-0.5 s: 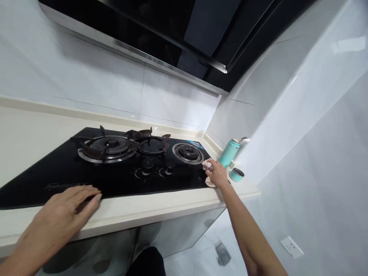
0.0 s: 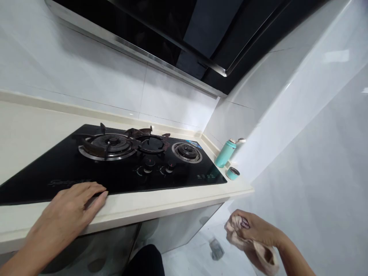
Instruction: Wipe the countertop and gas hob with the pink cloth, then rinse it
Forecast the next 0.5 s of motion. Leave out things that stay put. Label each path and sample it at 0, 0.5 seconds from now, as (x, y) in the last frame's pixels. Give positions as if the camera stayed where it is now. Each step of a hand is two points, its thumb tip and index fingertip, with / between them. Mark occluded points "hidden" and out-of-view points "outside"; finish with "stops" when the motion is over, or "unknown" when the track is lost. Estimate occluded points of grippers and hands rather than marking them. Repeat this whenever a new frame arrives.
pink cloth: (248, 242) (234, 194)
left hand: (98, 198)/(105, 191) (105, 195)/(105, 190)
right hand: (239, 229)/(234, 220) (232, 187)/(236, 181)

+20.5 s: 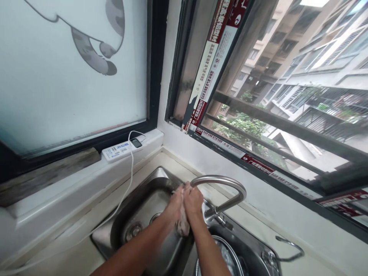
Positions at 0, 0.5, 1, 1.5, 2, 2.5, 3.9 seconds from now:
pink cloth: (183, 216) (172, 196) (178, 210) (178, 202) (180, 204) (181, 206) (183, 203)
right hand: (183, 187)/(181, 193) (175, 186)/(174, 191) (185, 185)/(185, 189) (187, 202)/(189, 202) unknown

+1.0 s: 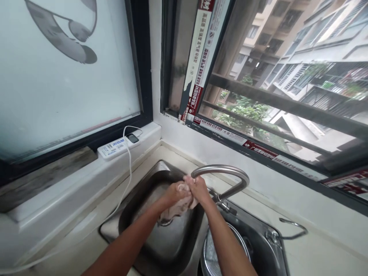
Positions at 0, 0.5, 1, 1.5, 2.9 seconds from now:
pink cloth: (181, 201) (181, 193) (182, 195) (184, 197) (186, 194)
right hand: (187, 177)/(187, 180) (189, 193)/(192, 193) unknown

